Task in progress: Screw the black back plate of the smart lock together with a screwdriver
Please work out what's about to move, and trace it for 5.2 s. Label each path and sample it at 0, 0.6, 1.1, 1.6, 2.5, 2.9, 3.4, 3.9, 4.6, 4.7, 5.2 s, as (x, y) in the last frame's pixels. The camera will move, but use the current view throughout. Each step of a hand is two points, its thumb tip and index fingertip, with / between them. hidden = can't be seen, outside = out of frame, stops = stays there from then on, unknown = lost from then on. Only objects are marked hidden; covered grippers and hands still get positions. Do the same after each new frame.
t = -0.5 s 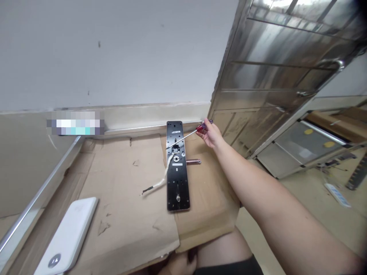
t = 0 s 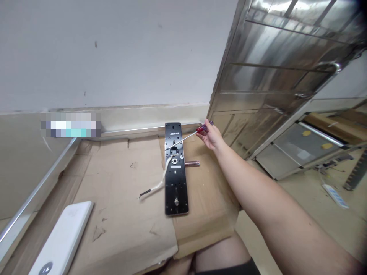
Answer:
black smart lock panel: (175, 167) (175, 167) (175, 167) (175, 167) (174, 165) (169, 159) stops
purple and red handled screwdriver: (195, 133) (197, 133) (198, 133) (201, 133) (200, 137) (198, 139) (196, 140) (196, 139) (190, 148) (189, 151) (186, 155)
left hand: (201, 264)/(201, 256) (202, 266)/(202, 258) outside/(203, 250) (185, 251)/(182, 260) (174, 155)/(170, 161) (168, 150)/(165, 156) (164, 154)/(157, 149) stops
right hand: (206, 118)/(205, 125) (208, 119)/(206, 126) (208, 119)/(206, 126) (212, 119)/(210, 125) (209, 118)/(208, 125) (207, 121)/(211, 121) (200, 129)/(208, 119) (199, 141)/(214, 112) (194, 156)/(204, 128) (194, 162)/(204, 134) (191, 163)/(200, 139)

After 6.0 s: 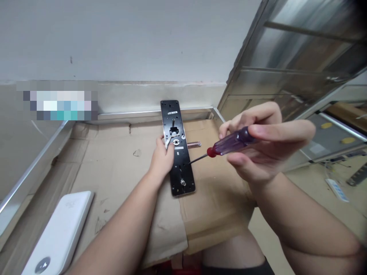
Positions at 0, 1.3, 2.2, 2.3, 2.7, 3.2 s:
left hand: (172, 142)/(167, 135) (173, 143)/(166, 136) (173, 143)/(167, 136) (173, 143)/(167, 136) (173, 143)/(167, 135) (179, 150)/(167, 135)
right hand: (229, 158)/(264, 134) (231, 150)/(248, 138) (228, 150)/(250, 139) (232, 149)/(250, 136) (227, 146)/(247, 137) (220, 150)/(250, 141)

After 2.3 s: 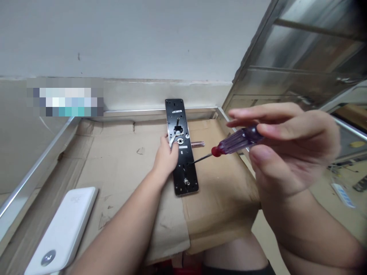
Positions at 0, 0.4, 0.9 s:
left hand: (176, 142)/(171, 134) (177, 142)/(170, 134) (182, 149)/(170, 133)
right hand: (242, 149)/(263, 136) (236, 145)/(260, 136) (229, 149)/(263, 141)

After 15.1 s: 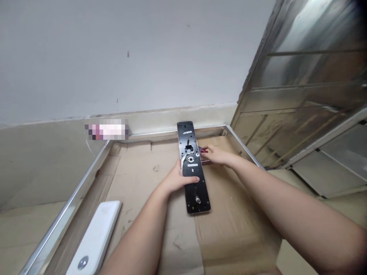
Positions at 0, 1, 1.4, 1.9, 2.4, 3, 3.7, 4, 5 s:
purple and red handled screwdriver: (206, 152) (231, 151) (232, 160) (233, 160) (231, 168) (235, 159) (233, 171) (233, 172) (225, 163)
left hand: (199, 179)/(192, 159) (204, 179)/(198, 160) (205, 176)/(198, 160) (204, 176)/(198, 159) (204, 176)/(197, 158) (204, 176)/(198, 157) (206, 176)/(202, 159) (206, 176)/(203, 159) (204, 176)/(198, 157)
right hand: (202, 151)/(204, 150) (236, 138)/(238, 124) (253, 154)/(242, 143) (258, 150)/(245, 146) (256, 171)/(244, 164) (264, 144)/(255, 150) (255, 166)/(264, 157) (252, 167)/(263, 158) (258, 155)/(226, 148)

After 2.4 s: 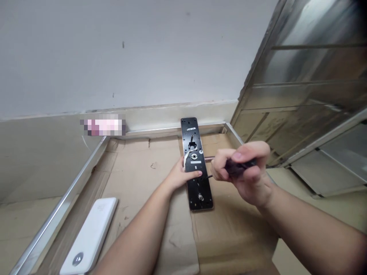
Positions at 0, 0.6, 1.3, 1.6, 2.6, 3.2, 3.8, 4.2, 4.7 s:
purple and red handled screwdriver: (228, 168) (233, 159) (231, 172) (230, 172) (222, 163) (225, 168) (228, 170) (226, 162) (224, 163)
right hand: (255, 171)/(242, 164) (265, 143)/(255, 149) (254, 166)/(265, 157) (251, 167)/(264, 158) (258, 155)/(224, 146) (278, 166)/(242, 159) (271, 146)/(242, 179) (271, 137)/(240, 162) (267, 134)/(241, 164)

